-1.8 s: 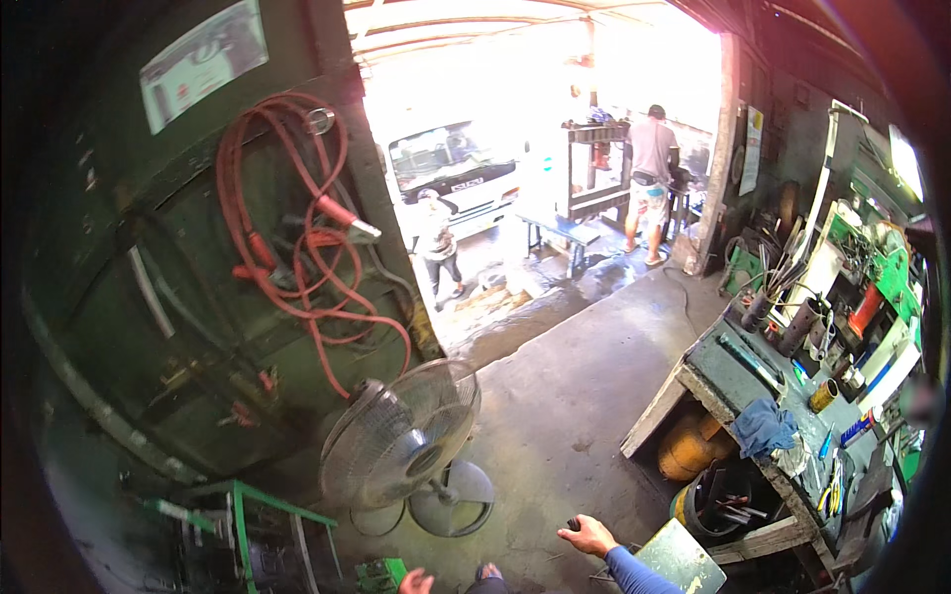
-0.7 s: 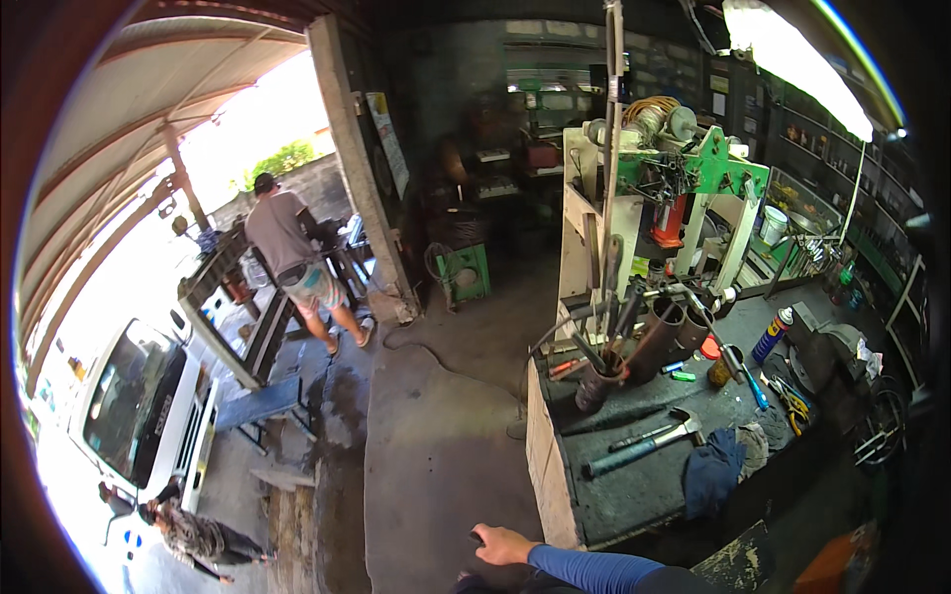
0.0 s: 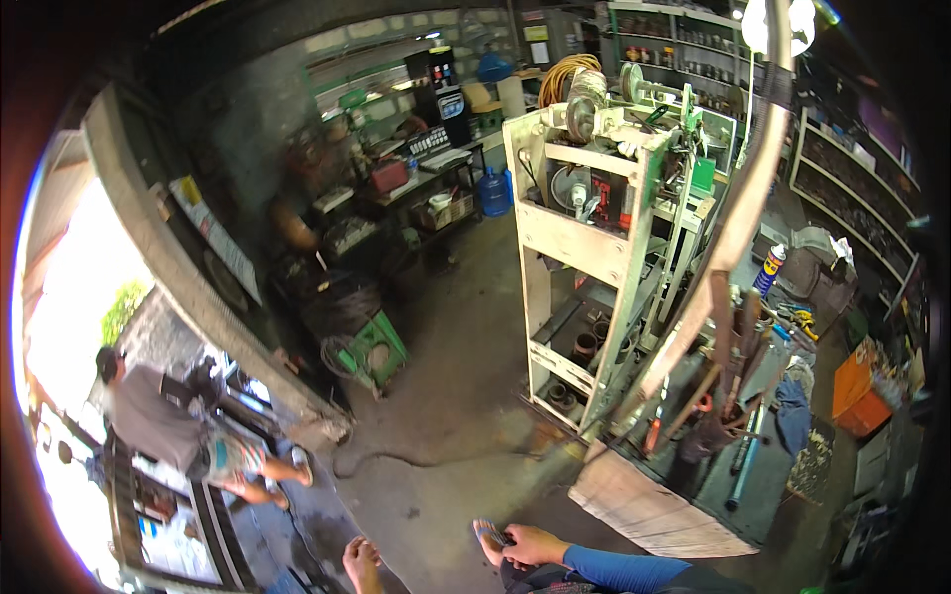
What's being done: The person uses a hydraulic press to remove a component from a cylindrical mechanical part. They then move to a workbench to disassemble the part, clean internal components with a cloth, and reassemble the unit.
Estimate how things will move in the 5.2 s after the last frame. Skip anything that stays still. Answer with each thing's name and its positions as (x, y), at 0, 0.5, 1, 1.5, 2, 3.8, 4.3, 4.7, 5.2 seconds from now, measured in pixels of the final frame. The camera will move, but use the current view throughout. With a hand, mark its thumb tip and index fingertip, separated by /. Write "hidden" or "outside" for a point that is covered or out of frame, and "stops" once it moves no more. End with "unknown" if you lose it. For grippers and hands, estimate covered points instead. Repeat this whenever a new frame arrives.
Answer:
short steel punch rod: (502, 538) (392, 434) (442, 293) (516, 258) (541, 247) (639, 254) (633, 248) (622, 245) (593, 244)
left hand: (370, 543)/(370, 538) (391, 423)/(401, 430) (431, 284)/(440, 294) (499, 239)/(506, 250) (563, 239)/(583, 244) (614, 272)/(634, 266) (617, 273)/(637, 265) (611, 267)/(629, 253) (604, 267)/(619, 248)
right hand: (503, 550)/(506, 546) (397, 444)/(397, 431) (436, 287)/(442, 292) (511, 251)/(517, 260) (542, 242)/(545, 247) (636, 250)/(639, 263) (631, 247)/(634, 254) (622, 242)/(626, 248) (594, 240)/(603, 243)

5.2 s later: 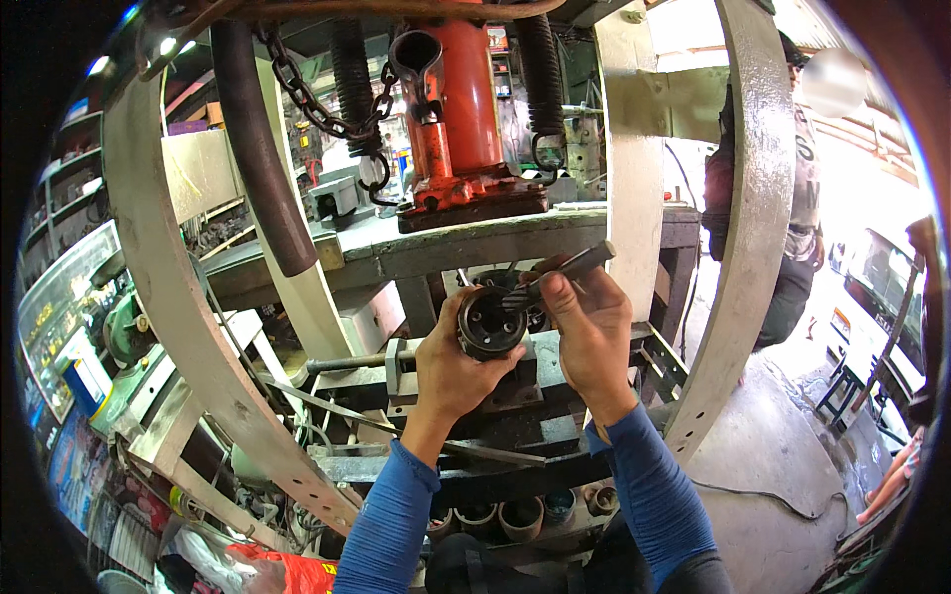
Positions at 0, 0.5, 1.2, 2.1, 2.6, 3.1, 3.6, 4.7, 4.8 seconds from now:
short steel punch rod: (568, 270) (524, 281) (513, 284) (495, 264) (476, 236) (463, 244) (467, 239) stops
cylindrical metal housing: (490, 322) (494, 327) (491, 318) (487, 311) (480, 303) (471, 302) (475, 299) stops
steel machine vise: (475, 386) (475, 386) (475, 386) (475, 386) (475, 386) (475, 386) (466, 371) stops
left hand: (522, 347)/(480, 290) (525, 352)/(482, 291) (522, 343)/(480, 283) (505, 344)/(469, 277) (498, 318)/(453, 245) (459, 319)/(422, 262) (358, 365)/(362, 359) (354, 359)/(359, 355) (357, 357)/(361, 352)
right hand: (547, 278)/(543, 258) (494, 309)/(502, 290) (486, 310)/(488, 294) (471, 334)/(495, 265) (460, 301)/(477, 257) (448, 305)/(468, 252) (457, 302)/(474, 248) (458, 303)/(472, 253) (460, 308)/(476, 256)

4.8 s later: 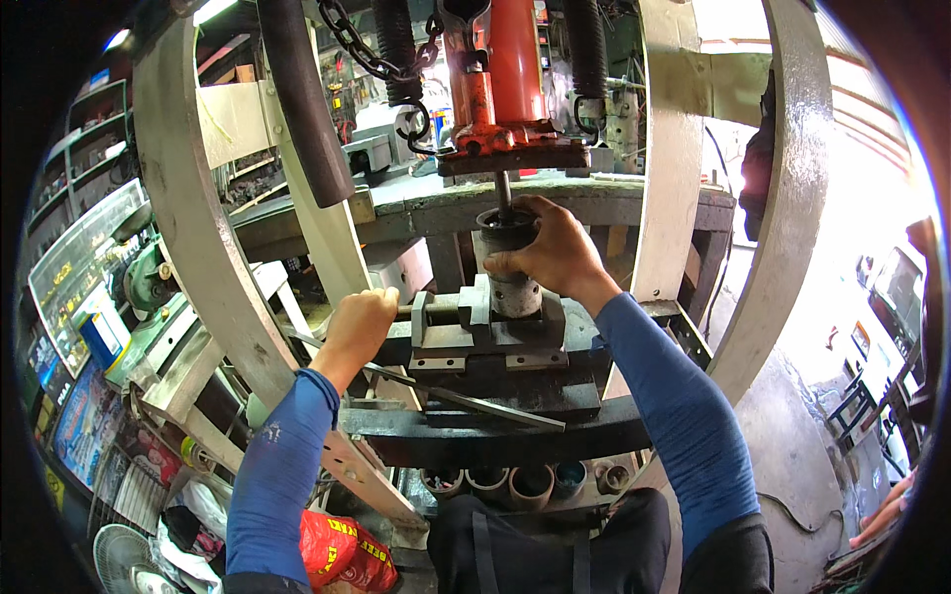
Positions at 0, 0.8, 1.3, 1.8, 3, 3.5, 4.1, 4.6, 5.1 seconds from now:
short steel punch rod: (504, 195) (520, 185) (534, 166) (548, 145) (530, 170) (529, 177) (516, 185) stops
cylindrical metal housing: (510, 263) (521, 253) (542, 235) (552, 227) (528, 246) (531, 247) (516, 247) stops
steel machine vise: (486, 330) (487, 327) (477, 330) (466, 332) (483, 327) stops
left hand: (381, 310)/(385, 304) (383, 317)/(392, 312) (407, 297)/(412, 285) (411, 299)/(413, 293) (416, 301)/(412, 301) (406, 304)/(409, 301) (396, 311)/(406, 296) (399, 305)/(404, 296) (386, 309)/(400, 291)
right hand: (490, 263)/(510, 213) (500, 253)/(525, 203) (523, 225)/(534, 192) (537, 215)/(548, 187) (513, 236)/(527, 198) (510, 240)/(528, 199) (495, 245)/(516, 197) (493, 246)/(519, 195) (496, 246)/(524, 195)

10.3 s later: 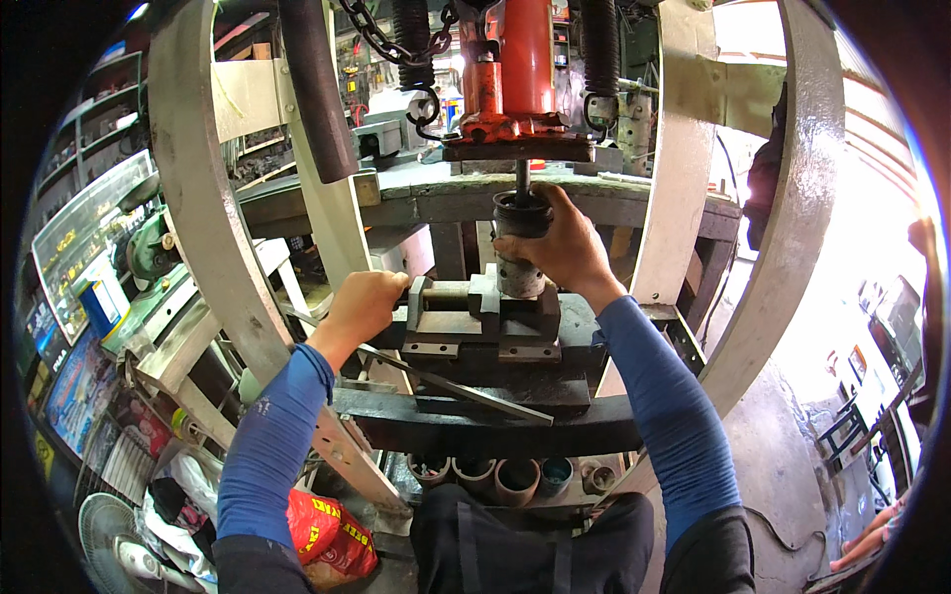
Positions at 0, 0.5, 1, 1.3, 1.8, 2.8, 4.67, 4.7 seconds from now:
short steel punch rod: (522, 180) (523, 178) (529, 168) (531, 166) (539, 167) (522, 163) (522, 173) (524, 174)
right hand: (499, 245)/(538, 189) (510, 268)/(526, 250) (513, 264)/(527, 250) (513, 263)/(525, 248) (507, 284)/(515, 259) (496, 281)/(505, 264) (513, 276)/(520, 249) (514, 275)/(521, 249)

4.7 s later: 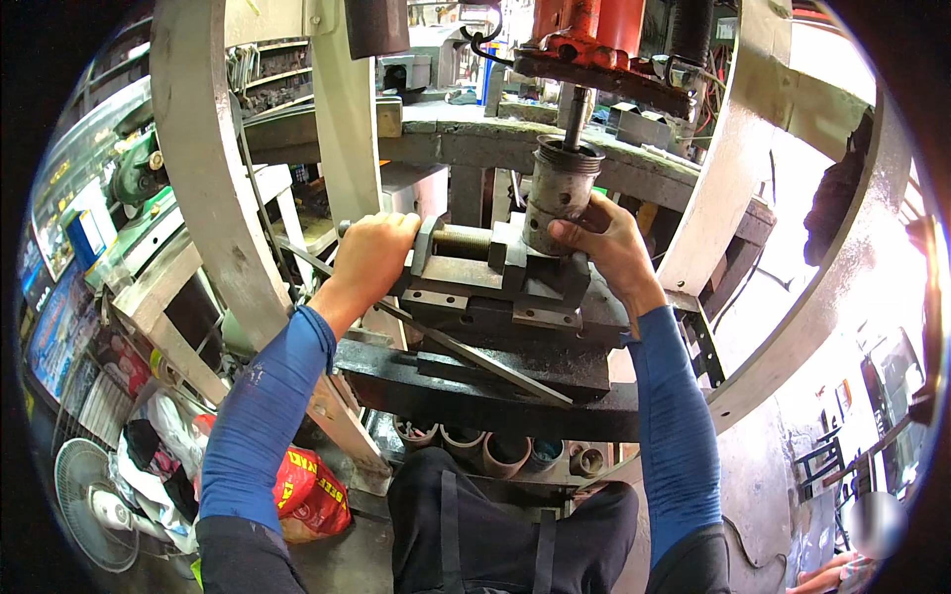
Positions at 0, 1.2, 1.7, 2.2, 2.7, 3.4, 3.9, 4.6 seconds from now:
short steel punch rod: (575, 119) (573, 109) (571, 116) (568, 115) (564, 129) (564, 132) (544, 128) (561, 123)
cylindrical metal housing: (560, 199) (557, 191) (554, 191) (553, 189) (552, 196) (553, 194) (539, 197) (547, 201)
left hand: (400, 241)/(410, 229) (395, 233)/(409, 225) (403, 234)/(413, 225) (395, 232)/(407, 220) (610, 175)/(542, 109) (602, 168)/(551, 129) (581, 162)/(552, 139) (596, 115)/(582, 121)
right hand: (547, 227)/(555, 201) (550, 223)/(550, 197) (547, 221)/(548, 199) (545, 221)/(547, 196) (660, 167)/(656, 159) (639, 61)/(645, 63) (619, 73)/(619, 65) outside

